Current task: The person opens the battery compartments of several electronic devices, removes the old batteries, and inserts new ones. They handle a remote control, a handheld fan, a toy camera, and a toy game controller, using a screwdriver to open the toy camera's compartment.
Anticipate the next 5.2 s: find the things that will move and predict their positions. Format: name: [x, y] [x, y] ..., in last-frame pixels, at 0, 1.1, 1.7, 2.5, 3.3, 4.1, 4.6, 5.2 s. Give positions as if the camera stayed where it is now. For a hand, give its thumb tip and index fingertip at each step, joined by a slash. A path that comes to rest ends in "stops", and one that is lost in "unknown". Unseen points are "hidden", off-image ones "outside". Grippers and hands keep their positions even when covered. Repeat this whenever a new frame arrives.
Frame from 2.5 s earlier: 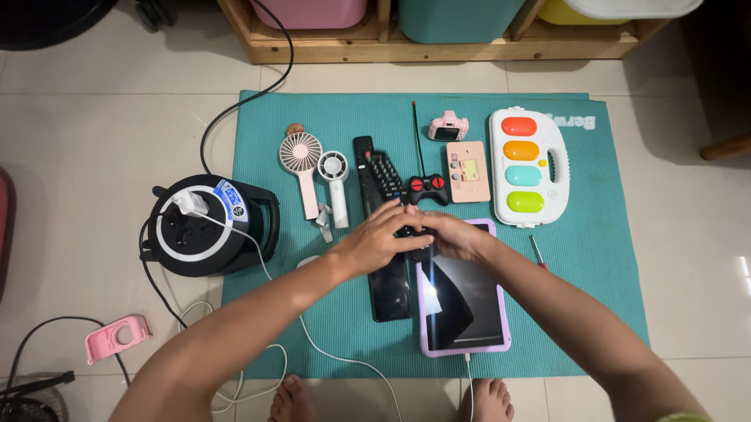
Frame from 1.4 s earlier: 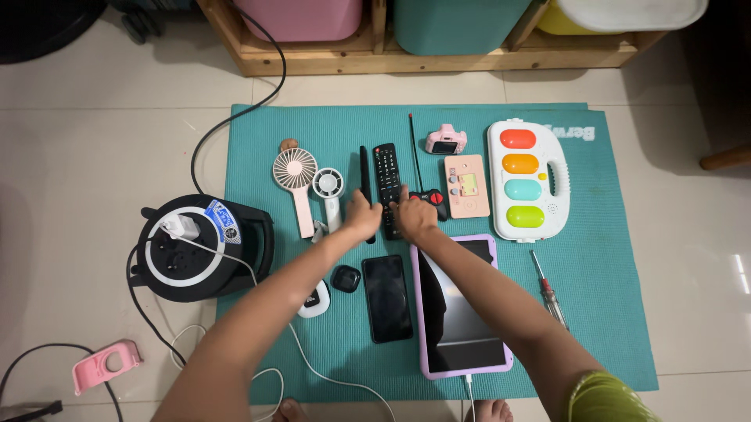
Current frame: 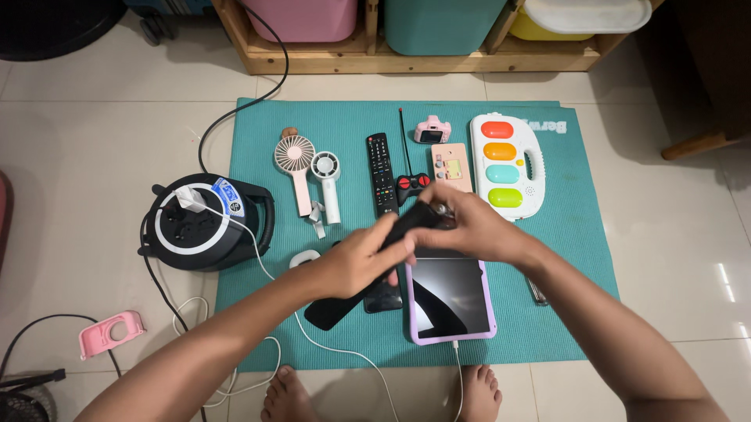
slim black remote control: [375, 264] [385, 234] [386, 236] [388, 243] [394, 248] [396, 245] stops
long black remote back cover: [364, 279] [379, 286] [371, 289] [369, 297] [365, 301] [374, 300] [374, 302] [377, 312]
small black battery: hidden hidden [445, 214] [424, 204] [414, 208] hidden hidden [403, 220]
left hand: [414, 244]/[410, 244] [391, 211]/[397, 207] [401, 239]/[392, 219] [404, 245]/[398, 221] [411, 258]/[398, 220] [414, 252]/[404, 224] [416, 256]/[407, 221] [418, 261]/[411, 217]
right hand: [412, 238]/[417, 216] [399, 264]/[390, 238] [449, 187]/[429, 199] [421, 214]/[417, 200] [409, 243]/[402, 226] [425, 229]/[413, 210] [416, 203]/[419, 189] [408, 218]/[410, 194]

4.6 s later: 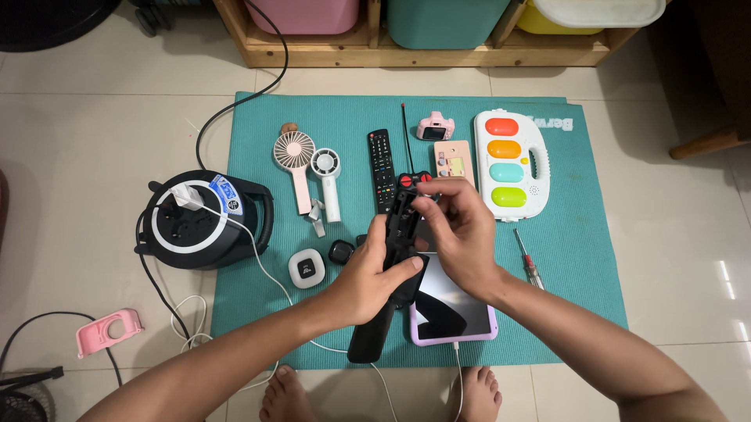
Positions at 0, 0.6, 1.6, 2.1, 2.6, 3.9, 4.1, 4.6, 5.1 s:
slim black remote control: [399, 246] [401, 249] [399, 248] [401, 250] [406, 249] [386, 266] [389, 263] [380, 268] [360, 266]
long black remote back cover: [374, 307] [377, 316] [379, 313] [379, 319] [379, 321] [382, 293] [384, 281] [379, 279] [362, 268]
small black battery: hidden [405, 223] [399, 215] [401, 209] [410, 218] [401, 203] hidden hidden hidden
small black battery: hidden hidden [431, 207] [411, 208] [420, 219] [411, 205] hidden hidden hidden
left hand: [418, 260]/[409, 223] [420, 265]/[413, 219] [416, 260]/[407, 226] [417, 264]/[410, 225] [422, 271]/[415, 221] [367, 224]/[408, 230] [381, 226]/[417, 229] [392, 226]/[412, 232] [403, 251]/[389, 244]
right hand: [418, 205]/[421, 191] [410, 221]/[412, 196] [435, 218]/[429, 199] [422, 252]/[413, 241] [421, 254]/[413, 236] [428, 241]/[422, 200] [419, 216]/[412, 183] [418, 212]/[406, 184] [424, 228]/[413, 205]

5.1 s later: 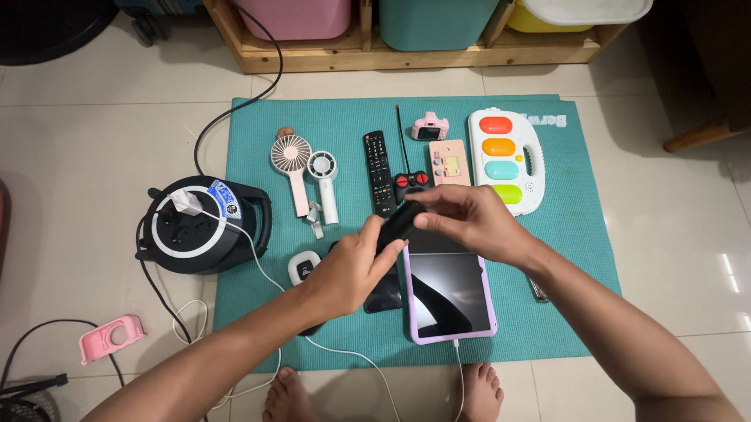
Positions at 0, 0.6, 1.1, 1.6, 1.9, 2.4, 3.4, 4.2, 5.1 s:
slim black remote control: [360, 264] [345, 270] [361, 277] [372, 175] [358, 153] [358, 170] stops
long black remote back cover: [360, 264] [346, 271] [362, 283] hidden hidden hidden hidden hidden hidden
black and red toy controller with antenna: [411, 183] [411, 183] [411, 183] [411, 183] [411, 183] [414, 180] [459, 185] [389, 249] [391, 234]
small black battery cover: hidden hidden hidden hidden hidden hidden [453, 190] [380, 243] [387, 230]
left hand: [400, 246]/[386, 239] [397, 270]/[392, 220] [400, 300]/[403, 271] [360, 208]/[376, 197] [352, 222]/[368, 194] [383, 230]/[403, 208] [404, 190]/[412, 187] [388, 255]/[391, 233] [367, 207]/[390, 212]
right hand: [420, 222]/[409, 200] [432, 261]/[425, 242] [430, 305]/[406, 285] [380, 210]/[388, 196] [362, 210]/[372, 188] [410, 199]/[404, 179] [475, 173]/[432, 164] [420, 248]/[405, 245] [414, 224]/[407, 201]

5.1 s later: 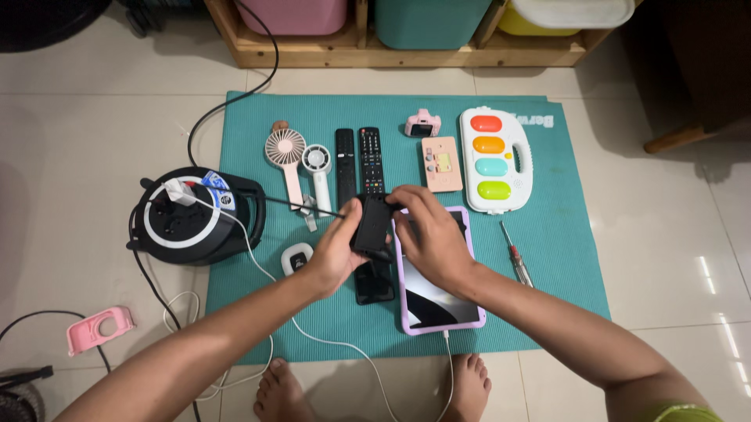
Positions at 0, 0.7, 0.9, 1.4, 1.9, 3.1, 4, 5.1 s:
black and red toy controller with antenna: [374, 227] [374, 215] [371, 211] [364, 215] [371, 223] stops
blue and white battery: hidden hidden hidden [351, 207] [356, 214] [368, 214] stops
blue and white battery: hidden hidden hidden [367, 214] [373, 222] [379, 222] [375, 219] [390, 214]
left hand: [353, 203]/[376, 209] [347, 195]/[371, 190] [342, 191]/[368, 184] [346, 197]/[363, 188] [350, 210]/[366, 201] [357, 212]/[366, 204] [350, 206]/[361, 198] [356, 204]/[366, 201]
right hand: [399, 220]/[392, 197] [388, 213]/[392, 194] [381, 212]/[394, 191] [390, 234]/[389, 214] [414, 204]/[413, 215] [378, 243]/[393, 195] [383, 226]/[385, 196] [368, 233]/[373, 167]

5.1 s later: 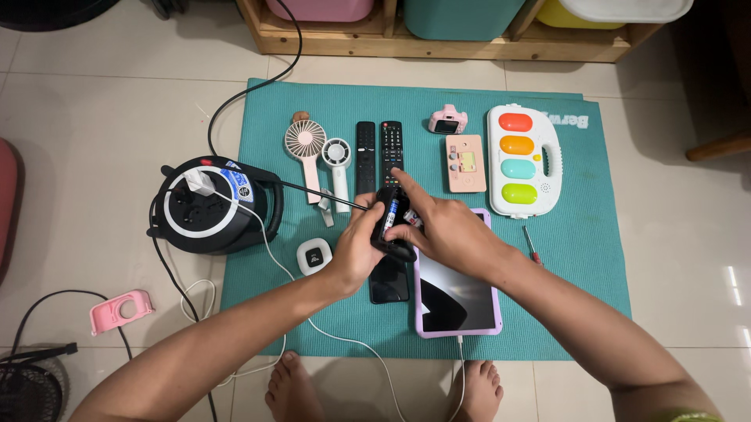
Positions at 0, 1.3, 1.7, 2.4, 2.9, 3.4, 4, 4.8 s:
black and red toy controller with antenna: [393, 223] [388, 231] [381, 245] [377, 229] [379, 228] [383, 220] [387, 222] [395, 221]
small black battery cover: hidden hidden hidden hidden hidden [423, 196] [390, 220] [393, 215]
blue and white battery: [391, 215] [387, 220] [380, 235] [417, 176] [408, 189] stops
blue and white battery: [412, 218] hidden hidden [430, 171] [425, 198] hidden hidden [423, 189]
left hand: [376, 204]/[387, 200] [370, 216]/[378, 213] [369, 226]/[379, 228] [363, 209]/[381, 198] [362, 213]/[381, 198] [366, 215]/[381, 202] [372, 211]/[390, 192] [393, 227]/[391, 201]
right hand: [388, 237]/[397, 168] [388, 254]/[377, 240] [397, 255]/[376, 248] [415, 168]/[418, 171] [421, 175]/[423, 185] [431, 177]/[425, 174] [406, 212]/[399, 192] [408, 221]/[406, 196]

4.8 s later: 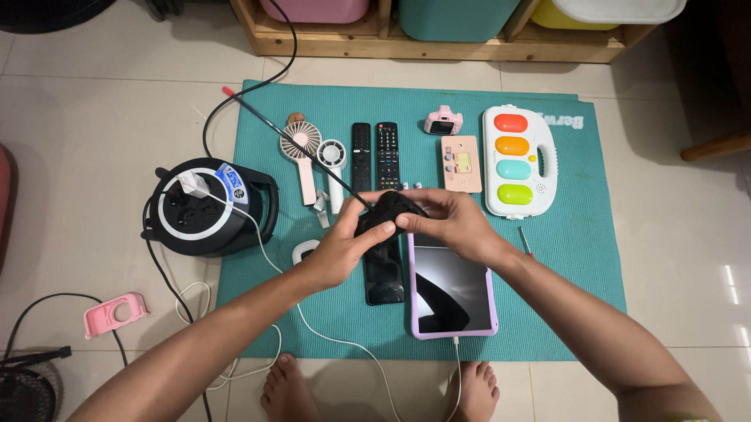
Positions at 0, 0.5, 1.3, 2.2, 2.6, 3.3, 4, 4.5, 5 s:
black and red toy controller with antenna: [391, 219] [395, 204] [398, 219] [401, 208] [400, 214] [390, 217] [381, 212] [382, 210] [385, 225]
small black battery cover: [388, 213] hidden hidden hidden [396, 208] [388, 214] [381, 212] [382, 211] [388, 229]
left hand: [388, 226]/[386, 200] [394, 228]/[393, 179] [378, 225]/[392, 188] [379, 206]/[379, 187] [361, 190]/[401, 185] [362, 210]/[395, 180] [366, 217]/[382, 176] [367, 217]/[380, 176] [368, 229]/[383, 188]
right hand: [404, 220]/[401, 195] [399, 251]/[401, 228] [418, 222]/[409, 207] [413, 225]/[420, 194] [385, 266]/[394, 212] [401, 256]/[392, 229] [414, 232]/[412, 198] [412, 238]/[411, 199] [405, 234]/[414, 211]

